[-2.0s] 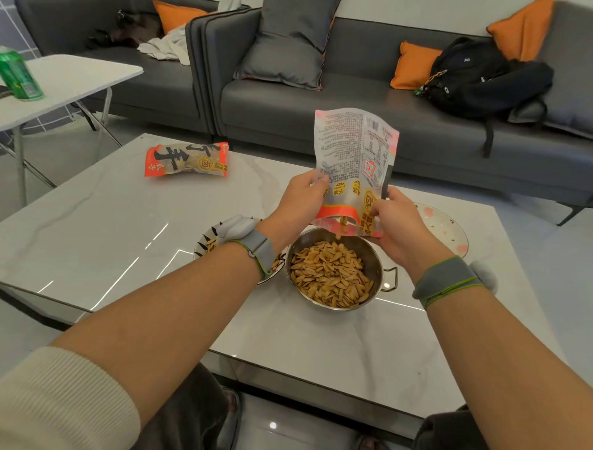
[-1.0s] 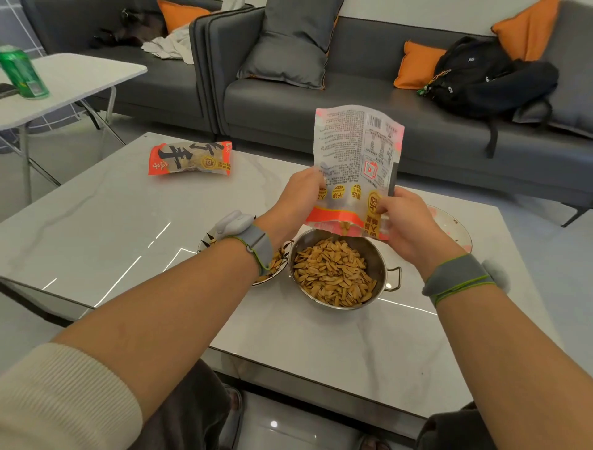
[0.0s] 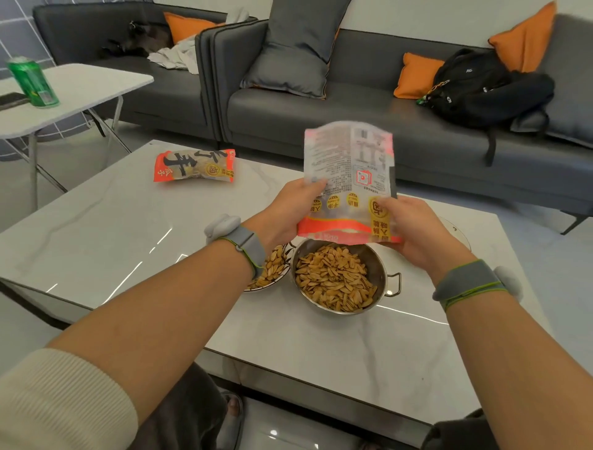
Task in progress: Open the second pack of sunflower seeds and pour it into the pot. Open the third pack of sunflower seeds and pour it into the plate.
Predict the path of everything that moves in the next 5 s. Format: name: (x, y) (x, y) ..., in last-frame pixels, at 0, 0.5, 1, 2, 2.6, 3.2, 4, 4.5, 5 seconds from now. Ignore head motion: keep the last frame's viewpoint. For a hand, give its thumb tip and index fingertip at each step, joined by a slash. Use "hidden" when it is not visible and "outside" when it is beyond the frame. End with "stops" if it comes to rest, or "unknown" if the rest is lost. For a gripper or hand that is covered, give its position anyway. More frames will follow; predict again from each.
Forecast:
orange and silver sunflower seed bag: (349, 184) (386, 227) (488, 318) outside outside outside hidden hidden hidden
left hand: (323, 183)/(329, 185) (351, 230)/(352, 228) (443, 291)/(445, 276) outside outside outside (294, 216)/(300, 211) (222, 184)/(228, 186) (214, 179)/(215, 174)
right hand: (378, 202)/(372, 200) (429, 226)/(421, 231) (568, 337)/(560, 336) outside outside outside (325, 215)/(317, 209) (246, 175)/(237, 176) (230, 175)/(229, 177)

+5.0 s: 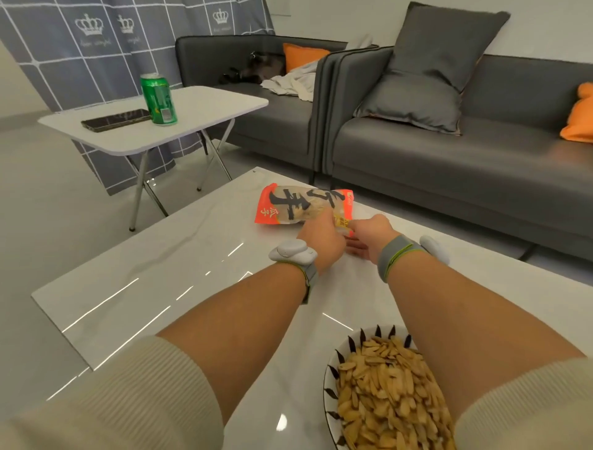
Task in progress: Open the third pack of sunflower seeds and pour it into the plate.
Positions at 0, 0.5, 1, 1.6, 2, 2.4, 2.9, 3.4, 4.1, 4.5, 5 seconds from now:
orange sunflower seed bag with black characters: (304, 205) (392, 202) outside outside outside outside outside outside outside outside outside
left hand: (331, 236)/(333, 228) (389, 238)/(394, 233) outside outside outside outside outside outside outside outside outside
right hand: (349, 230)/(348, 233) (436, 222)/(432, 220) outside outside outside outside outside outside outside outside outside

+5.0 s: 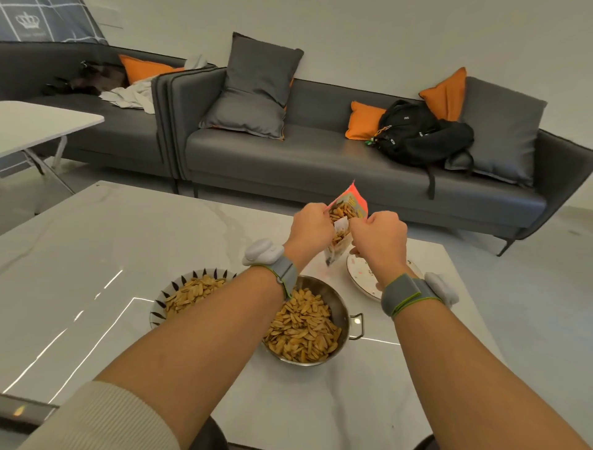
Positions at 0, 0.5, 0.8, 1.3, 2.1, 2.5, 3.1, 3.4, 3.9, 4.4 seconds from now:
orange sunflower seed bag with black characters: (344, 219) (350, 229) (355, 232) (368, 245) (412, 290) (396, 276) (390, 286) (400, 283) (395, 285) (399, 282)
white plate with pink patterns: (372, 275) (391, 273) (390, 276) (406, 332) (401, 348) stops
left hand: (323, 211)/(329, 224) (331, 203)/(340, 206) (342, 205)/(347, 205) (361, 221)/(362, 216) (412, 259)/(421, 248) (368, 269)/(358, 264) (364, 266)/(358, 276) (360, 275)/(375, 274) (360, 277)/(371, 274) (370, 276)/(375, 275)
right hand: (360, 227)/(361, 241) (409, 294)/(426, 289) (409, 301)/(416, 296) (452, 364)/(446, 361) (434, 292)/(421, 291) (426, 285)/(424, 282) (415, 291)/(409, 289) (423, 269)/(413, 283) (423, 293)/(405, 294) (428, 302)/(416, 292)

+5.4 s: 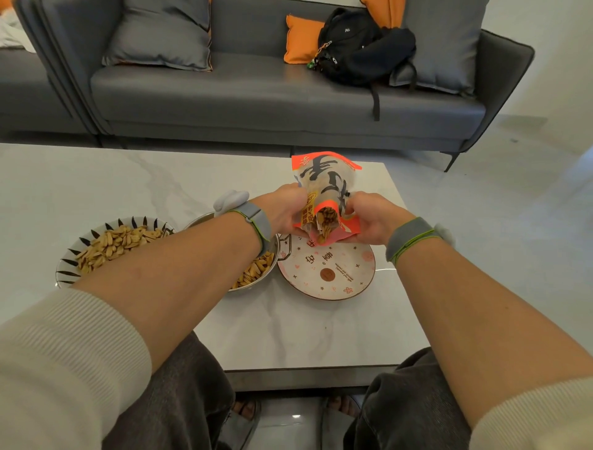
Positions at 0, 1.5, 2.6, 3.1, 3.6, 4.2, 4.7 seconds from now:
orange sunflower seed bag with black characters: (325, 196) (328, 188) stops
left hand: (314, 200)/(323, 203) (311, 193)/(322, 191) (309, 191)/(322, 189) (307, 190)/(322, 190) (313, 192)/(324, 192) (311, 183)/(323, 186) (308, 187)/(323, 187)
right hand: (350, 218)/(337, 209) (357, 216)/(341, 200) stops

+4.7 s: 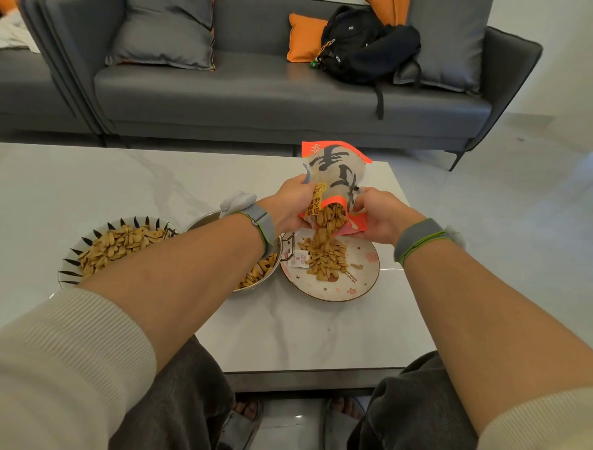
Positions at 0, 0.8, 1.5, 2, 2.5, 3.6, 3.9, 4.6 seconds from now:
right hand: (361, 217)/(348, 199) (361, 217)/(347, 199) (361, 217)/(347, 197) (362, 214)/(349, 195) (359, 212)/(347, 191) (359, 212)/(350, 185) stops

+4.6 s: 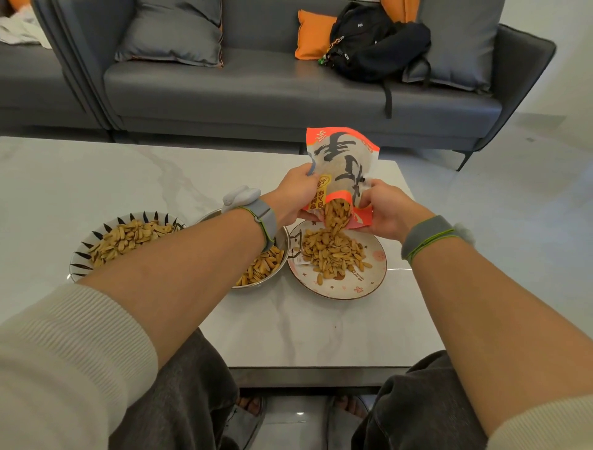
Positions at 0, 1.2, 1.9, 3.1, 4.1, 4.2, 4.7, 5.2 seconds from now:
left hand: (314, 175)/(326, 178) (317, 177)/(331, 179) (318, 179)/(332, 182) (319, 178)/(332, 179) (320, 177)/(331, 180) (322, 178)/(332, 180) (328, 181)/(340, 177) (324, 181)/(336, 177)
right hand: (367, 212)/(360, 183) (371, 217)/(358, 187) (372, 217)/(363, 189) (370, 215)/(359, 189) (373, 215)/(362, 189) (372, 216)/(361, 188) (379, 219)/(361, 201) (374, 214)/(362, 193)

